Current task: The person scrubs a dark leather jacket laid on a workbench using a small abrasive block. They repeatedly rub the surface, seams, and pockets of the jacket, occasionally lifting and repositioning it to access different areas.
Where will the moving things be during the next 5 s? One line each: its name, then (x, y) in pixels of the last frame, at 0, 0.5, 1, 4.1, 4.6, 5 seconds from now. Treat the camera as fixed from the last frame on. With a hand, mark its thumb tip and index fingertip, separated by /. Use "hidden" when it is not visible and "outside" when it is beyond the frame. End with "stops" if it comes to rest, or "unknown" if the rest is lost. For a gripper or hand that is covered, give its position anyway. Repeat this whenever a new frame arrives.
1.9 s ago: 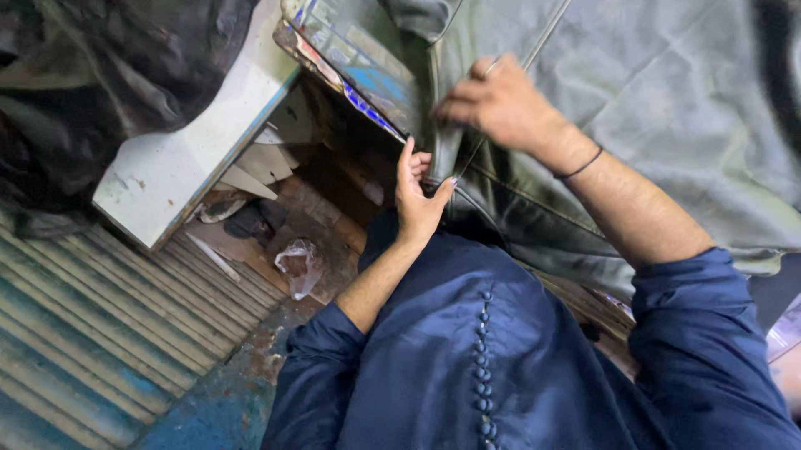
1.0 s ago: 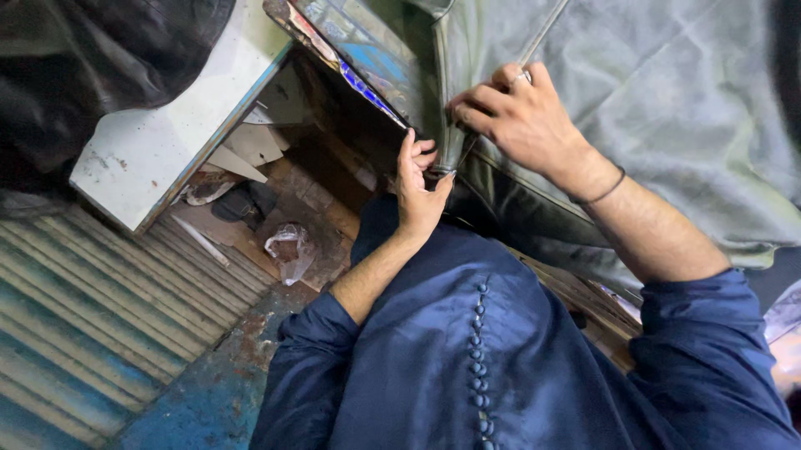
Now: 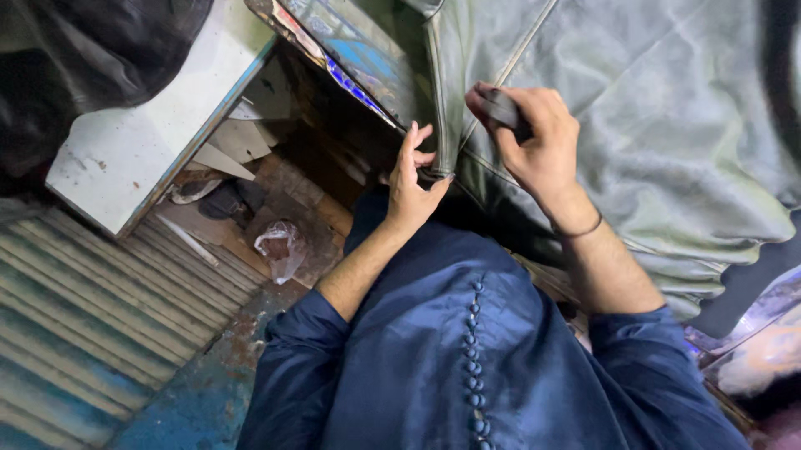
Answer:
dark green leather jacket: (626, 125) (623, 104) (608, 100) hidden (623, 132) (628, 105)
small block wrapped in orange-stained maroon cloth: (496, 108) (474, 90) (447, 153) (793, 345) (712, 288) (627, 228)
left hand: (448, 177)/(409, 126) (409, 79)/(436, 65) (410, 85)/(448, 71) unknown
right hand: (501, 128)/(494, 97) (471, 95)/(487, 72) (449, 170)/(456, 143) outside outside unknown

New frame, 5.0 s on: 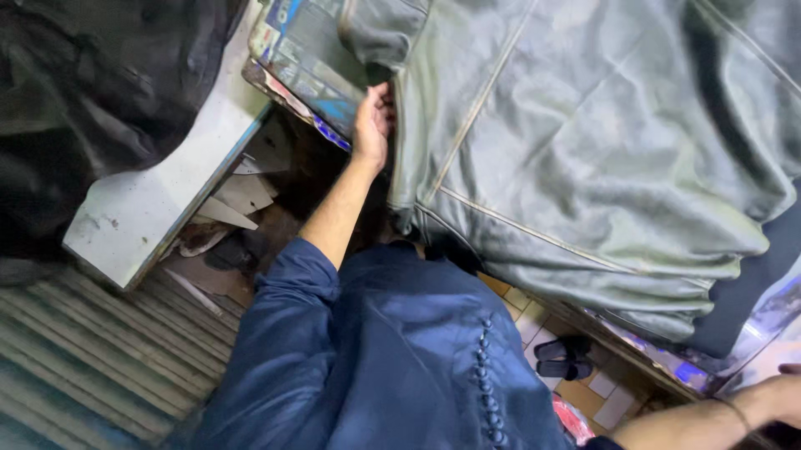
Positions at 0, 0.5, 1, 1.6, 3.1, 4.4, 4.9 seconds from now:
dark green leather jacket: (588, 138) (595, 142) (577, 125) (573, 125) (598, 85) (588, 102) (587, 115)
small block wrapped in orange-stained maroon cloth: (602, 249) (453, 165) (429, 103) (447, 134) (410, 117) (426, 119) (413, 165)
left hand: (366, 79)/(395, 71) (429, 66)/(427, 71) (435, 64)/(441, 75) (414, 152)/(404, 126) (430, 177)/(426, 125) (431, 210)/(410, 179) (429, 210)/(394, 176)

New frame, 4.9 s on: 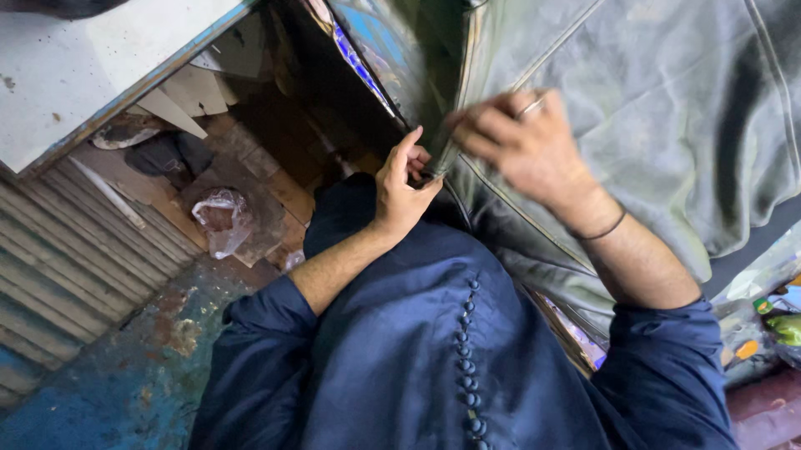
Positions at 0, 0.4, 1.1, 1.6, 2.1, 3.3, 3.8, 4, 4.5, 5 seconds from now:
dark green leather jacket: (638, 125) (637, 131) (575, 171) (547, 201) (543, 203) (589, 97) stops
small block wrapped in orange-stained maroon cloth: (461, 127) (448, 144) (483, 209) (440, 213) (429, 177) (427, 202) (435, 196) (446, 212) (510, 302) (604, 383)
left hand: (440, 176)/(418, 129) (440, 176)/(422, 129) (413, 177)/(405, 155) (394, 185)/(400, 189) (391, 182)/(406, 192) (402, 205)/(439, 175) (415, 214)/(441, 178) (432, 203)/(449, 182) (505, 293)/(549, 275) (609, 366)/(655, 374)
right hand: (476, 157)/(443, 138) (470, 161)/(443, 142) (497, 211)/(502, 193) (432, 219)/(453, 206) (428, 205)/(436, 175) (418, 231)/(451, 219) (417, 221)/(453, 217) (450, 248)/(480, 243) (498, 317)/(527, 329) (593, 401)/(615, 420)

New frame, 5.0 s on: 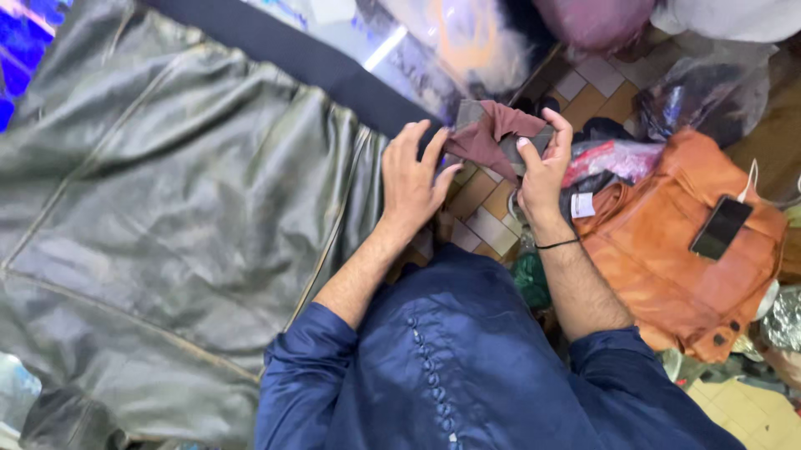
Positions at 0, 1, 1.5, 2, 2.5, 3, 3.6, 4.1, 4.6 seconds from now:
small block wrapped in orange-stained maroon cloth: (494, 135) (446, 98) (444, 98) (448, 99) (446, 105) (446, 105) (457, 109) (453, 84) (447, 74)
left hand: (448, 173)/(441, 133) (435, 131)/(429, 93) (432, 108)/(427, 94) (428, 93)/(429, 78) (420, 110)/(420, 101) (424, 121)/(420, 113) (441, 111)/(418, 92) (440, 80)/(430, 75) (453, 98)/(447, 62)
right hand: (518, 146)/(543, 113) (461, 133)/(462, 108) (457, 93)/(454, 76) (460, 80)/(456, 65) (472, 99)/(458, 95) (471, 108)/(459, 96) (465, 108)/(474, 89) (462, 96)/(466, 77) (478, 83)/(464, 62)

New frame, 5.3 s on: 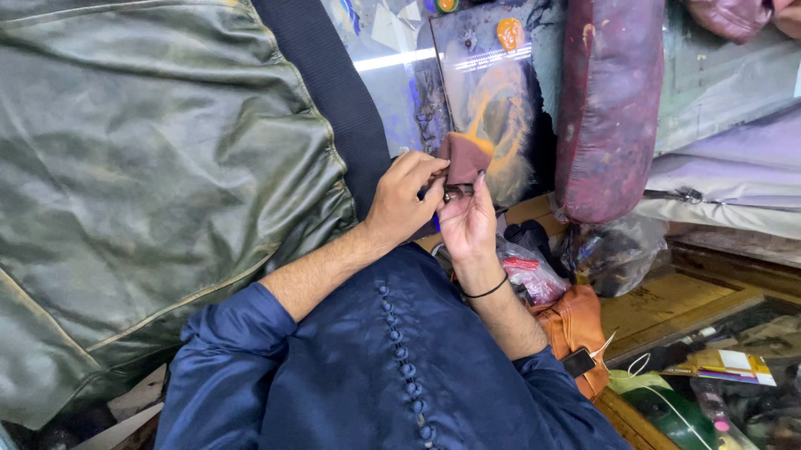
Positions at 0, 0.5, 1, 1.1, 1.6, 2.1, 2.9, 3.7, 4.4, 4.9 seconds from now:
small block wrapped in orange-stained maroon cloth: (466, 161) (466, 167) (462, 174) (466, 176) (465, 181) (525, 118) (553, 73) (534, 92) (541, 106) (508, 94)
left hand: (439, 181)/(441, 163) (440, 181)/(437, 166) (444, 182)/(439, 169) (449, 187)/(444, 173) (451, 200)/(429, 174) (398, 165)/(379, 128) (396, 152)/(375, 109) stops
right hand: (484, 175)/(464, 158) (478, 183)/(483, 163) (477, 192)/(483, 172) (478, 193)/(483, 172) (472, 191)/(474, 172) (533, 119)/(537, 104) (557, 61)/(559, 55) (537, 99)/(540, 80) (530, 114)/(538, 107) (520, 106)/(525, 97)

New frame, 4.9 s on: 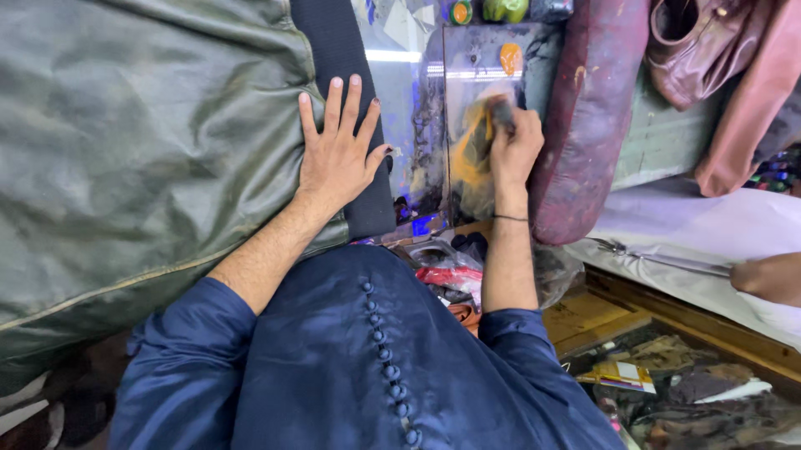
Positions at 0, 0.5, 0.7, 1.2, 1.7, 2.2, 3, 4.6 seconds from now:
dark green leather jacket: (144, 138) (144, 138) (144, 138) (144, 138) (144, 138) (144, 138) (144, 138) (62, 117)
small block wrapped in orange-stained maroon cloth: (498, 114) (488, 137) (509, 105) (543, 129) (525, 101) (479, 67) (520, 113) (292, 125)
left hand: (387, 150)/(374, 103) (386, 150)/(373, 104) (385, 150)/(373, 103) (385, 150)/(372, 103) (386, 149)/(374, 103) (386, 147)/(375, 102) (335, 205)/(319, 167) outside
right hand: (506, 127)/(513, 120) (500, 135)/(501, 126) (508, 116)/(511, 110) (535, 131)/(546, 116) (511, 104)/(517, 90) (482, 82)/(487, 67) (503, 125)/(510, 109) (300, 121)/(306, 88)

